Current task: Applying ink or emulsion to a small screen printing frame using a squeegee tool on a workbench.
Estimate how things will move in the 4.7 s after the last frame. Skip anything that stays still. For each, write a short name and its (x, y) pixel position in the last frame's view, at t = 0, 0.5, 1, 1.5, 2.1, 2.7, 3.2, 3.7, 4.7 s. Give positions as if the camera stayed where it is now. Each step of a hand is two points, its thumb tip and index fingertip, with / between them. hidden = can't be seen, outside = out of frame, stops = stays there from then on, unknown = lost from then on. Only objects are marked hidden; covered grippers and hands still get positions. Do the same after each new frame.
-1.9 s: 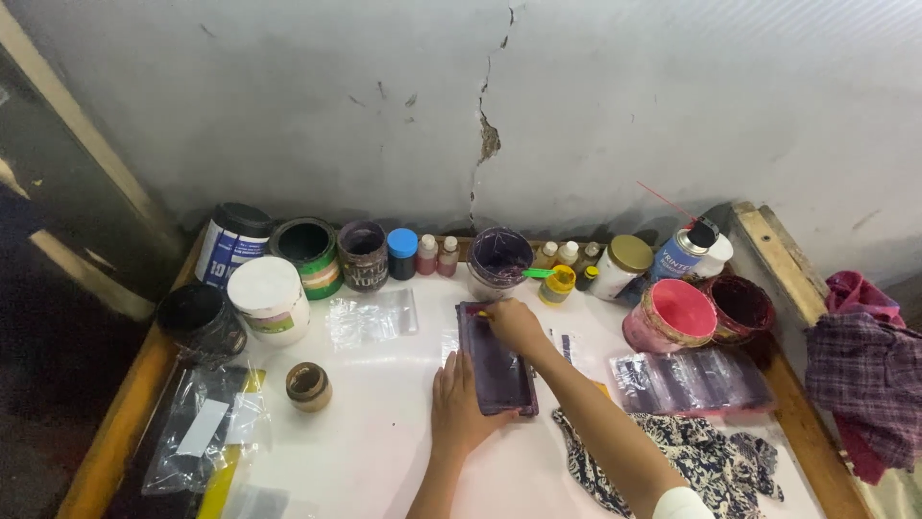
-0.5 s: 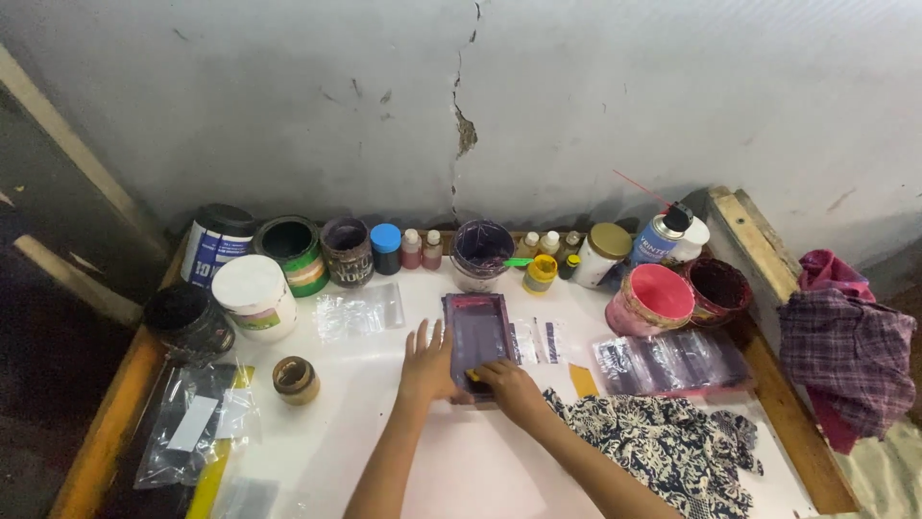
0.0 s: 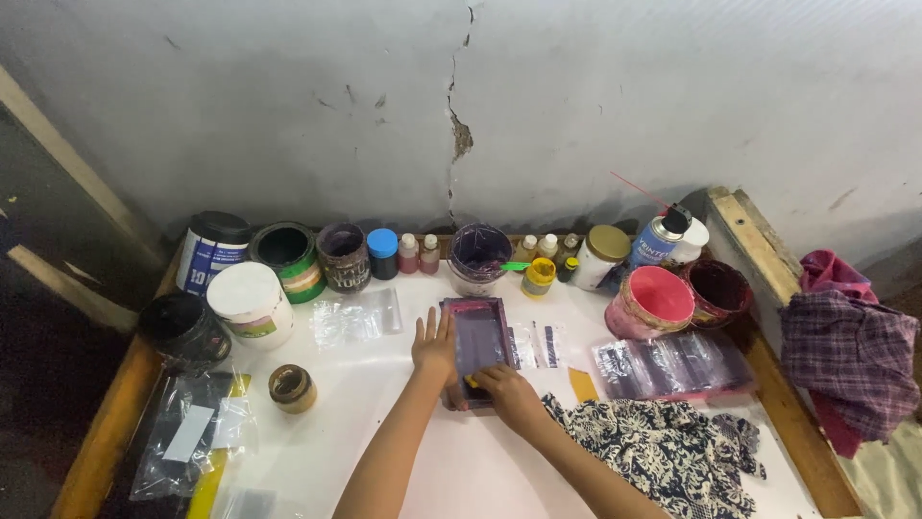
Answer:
small yellow squeegee: (477, 381) (476, 355) (470, 328) (475, 382) (475, 322) (483, 386) (485, 380) (476, 333) (474, 324)
left hand: (446, 380)/(452, 315) (440, 365)/(450, 321) (448, 358)/(450, 321) (451, 381)/(450, 321) (448, 355)/(450, 321) (452, 366)/(450, 321) (444, 360)/(449, 321) (447, 360)/(449, 321) (450, 352)/(450, 321)
right hand: (487, 389)/(473, 379) (474, 358)/(472, 358) (476, 329)/(464, 325) (492, 392)/(473, 379) (480, 322)/(470, 319) (508, 396)/(484, 383) (488, 386)/(483, 383) (475, 333)/(469, 330) (474, 326)/(466, 324)

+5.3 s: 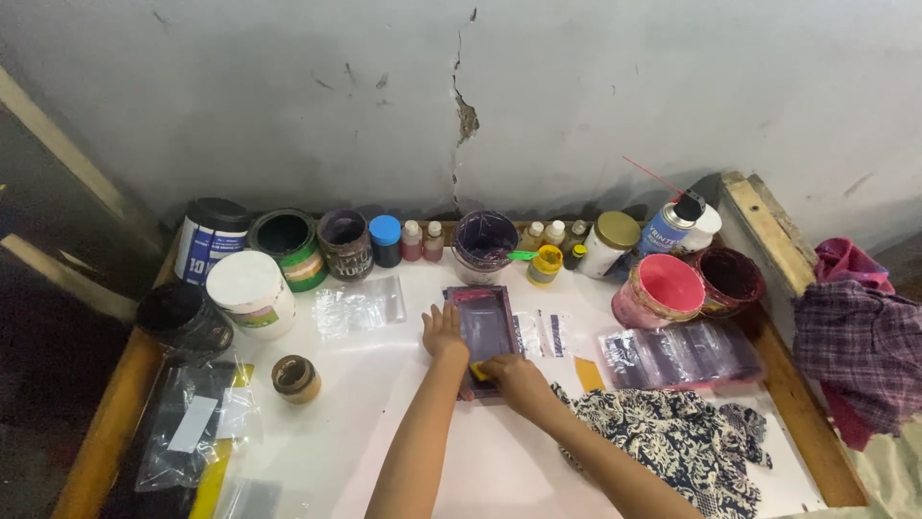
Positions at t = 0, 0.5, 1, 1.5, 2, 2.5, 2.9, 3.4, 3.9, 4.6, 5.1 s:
small yellow squeegee: (481, 371) (473, 306) (474, 345) (487, 342) (482, 323) (487, 377) (482, 316) (482, 339) (484, 369) (485, 368) (478, 313)
left hand: (452, 347)/(454, 309) (449, 347)/(454, 309) (454, 356)/(452, 309) (448, 353)/(455, 309) (452, 352)/(455, 308) (456, 357)/(454, 307) (453, 350)/(454, 308) (453, 352)/(453, 309) (455, 387)/(457, 308) (504, 394)/(455, 337) (511, 392)/(455, 339)
right hand: (492, 376)/(483, 373) (471, 307)/(462, 305) (479, 345)/(468, 342) (488, 349)/(485, 348) (487, 324)/(477, 322) (508, 385)/(486, 372) (485, 318)/(477, 318) (490, 339)/(479, 334) (497, 379)/(482, 365) (499, 377)/(492, 377) (481, 316)/(475, 317)

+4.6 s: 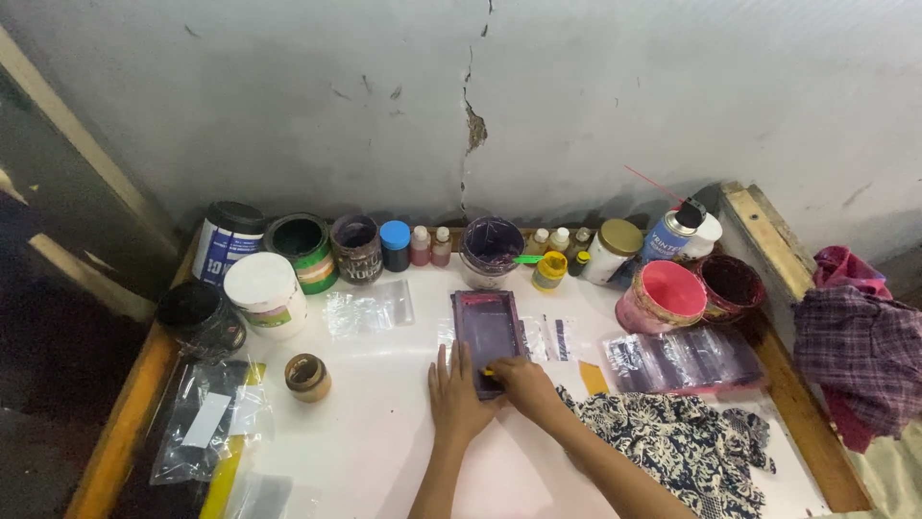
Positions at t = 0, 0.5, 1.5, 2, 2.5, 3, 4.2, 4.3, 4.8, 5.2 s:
small yellow squeegee: (491, 372) (479, 316) (480, 306) (483, 327) (491, 370) (497, 380) (493, 389) (497, 391) (534, 391) (534, 391)
left hand: (510, 397)/(462, 340) (517, 394)/(463, 342) (515, 394)/(463, 342) (514, 395)/(462, 341) (511, 395)/(463, 340) (514, 398)/(463, 340) (500, 397)/(465, 343) (498, 397)/(465, 343) (480, 399)/(459, 350) (478, 374)/(461, 364)
right hand: (505, 381)/(498, 380) (488, 320)/(481, 321) (501, 316)/(486, 309) (503, 341)/(488, 332) (512, 391)/(493, 374) (521, 395)/(512, 395) (502, 396)/(493, 401) (500, 396)/(492, 401) (571, 367)/(578, 348) (566, 375)/(575, 354)

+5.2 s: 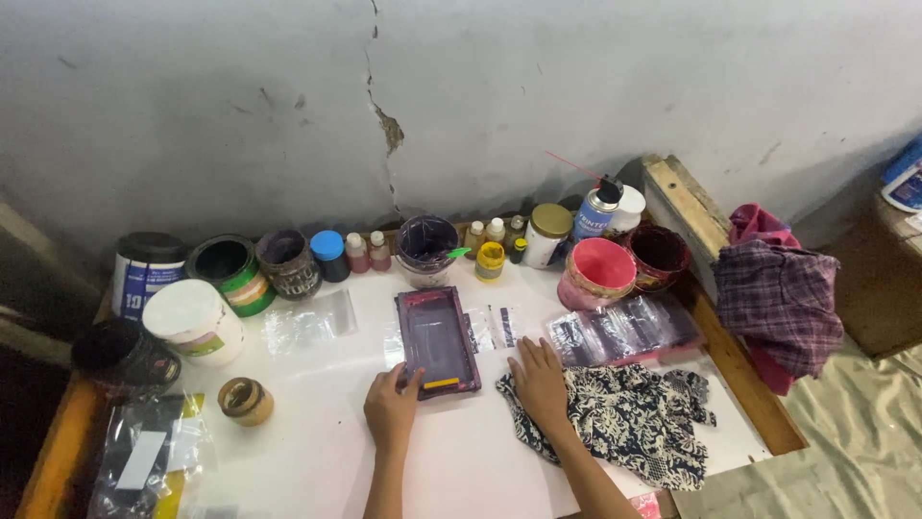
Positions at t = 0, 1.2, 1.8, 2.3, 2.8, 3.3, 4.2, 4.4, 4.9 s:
small yellow squeegee: (441, 382) (441, 382) (441, 382) (441, 382) (441, 382) (334, 380) (338, 313) (341, 321) (356, 367)
purple screen printing frame: (438, 342) (394, 342) (407, 346) stops
left hand: (421, 374)/(404, 366) (365, 378)/(356, 371) (378, 377)/(371, 372) (383, 375)/(370, 367) (422, 415)/(364, 353) (422, 394)/(368, 347) stops
right hand: (509, 361)/(518, 340) (512, 358)/(526, 337) (514, 358)/(531, 331) (514, 359)/(528, 333) (455, 386)/(454, 360) (407, 390)/(403, 388) (401, 320)/(404, 318) (406, 331)/(407, 332) (422, 383)/(417, 376)

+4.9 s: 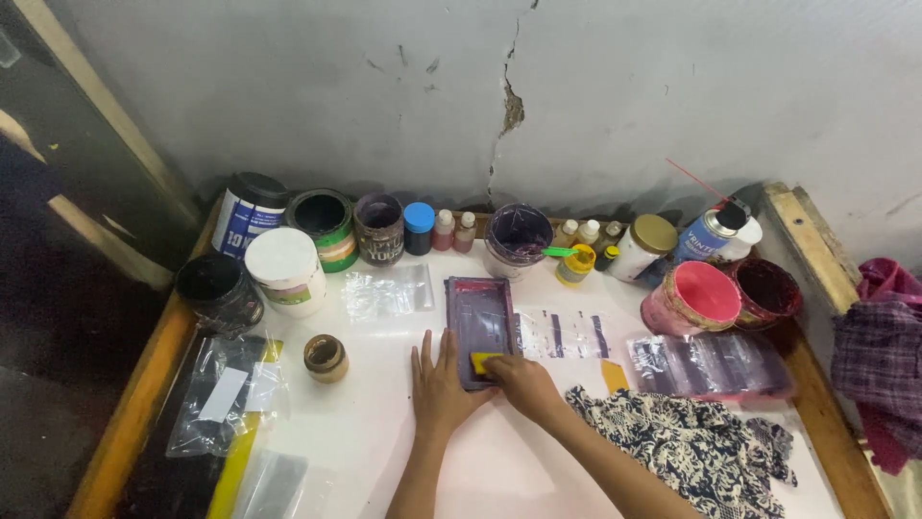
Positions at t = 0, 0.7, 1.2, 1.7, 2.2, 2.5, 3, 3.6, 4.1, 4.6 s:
small yellow squeegee: (486, 362) (472, 301) (470, 346) (487, 362) (479, 301) (476, 305) (478, 355) (481, 299) (476, 329) (480, 350)
right hand: (493, 376)/(488, 367) (474, 305)/(471, 300) (483, 359)/(467, 345) (501, 369)/(485, 372) (493, 306)/(471, 304) (485, 314)/(473, 303) (489, 366)/(475, 351) (482, 300)/(478, 297) (483, 340)/(472, 325) (490, 352)/(484, 355)

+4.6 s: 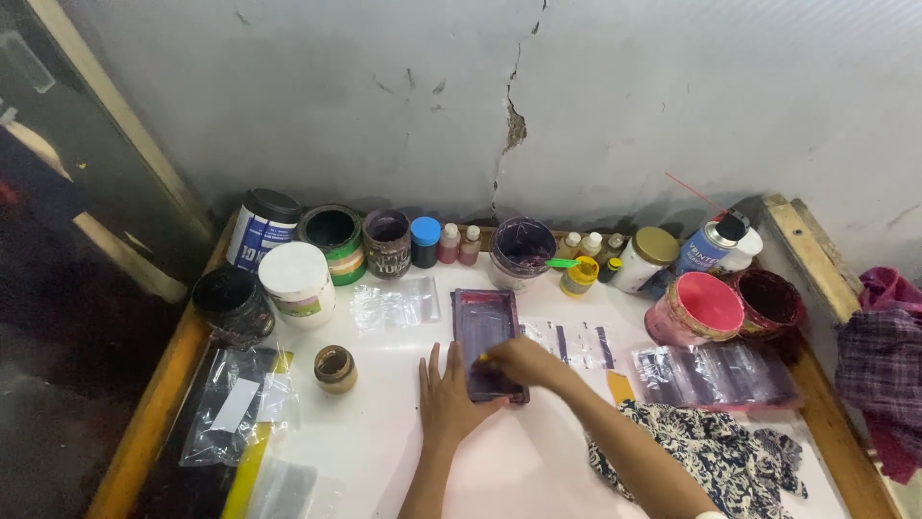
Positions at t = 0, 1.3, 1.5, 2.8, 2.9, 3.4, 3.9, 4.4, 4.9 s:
small yellow squeegee: (486, 360) (487, 332) (482, 307) (484, 396) (491, 397) stops
black and white patterned cloth: (700, 461) (700, 461) (700, 461) (700, 461) (700, 461) (702, 479) stops
left hand: (508, 402)/(457, 344) (508, 401)/(456, 343) (510, 401)/(456, 344) (487, 401)/(453, 344) (508, 410)/(452, 344) (549, 454)/(536, 420) (566, 436)/(584, 413) (567, 436)/(579, 412) (579, 446)/(566, 412)
right hand: (495, 363)/(490, 366) (481, 331)/(493, 352) (485, 311)/(485, 315) (491, 402)/(480, 395) (492, 405)/(493, 370) (577, 436)/(575, 424) (564, 459)/(550, 446) (565, 462)/(550, 448) (590, 438)/(577, 433)

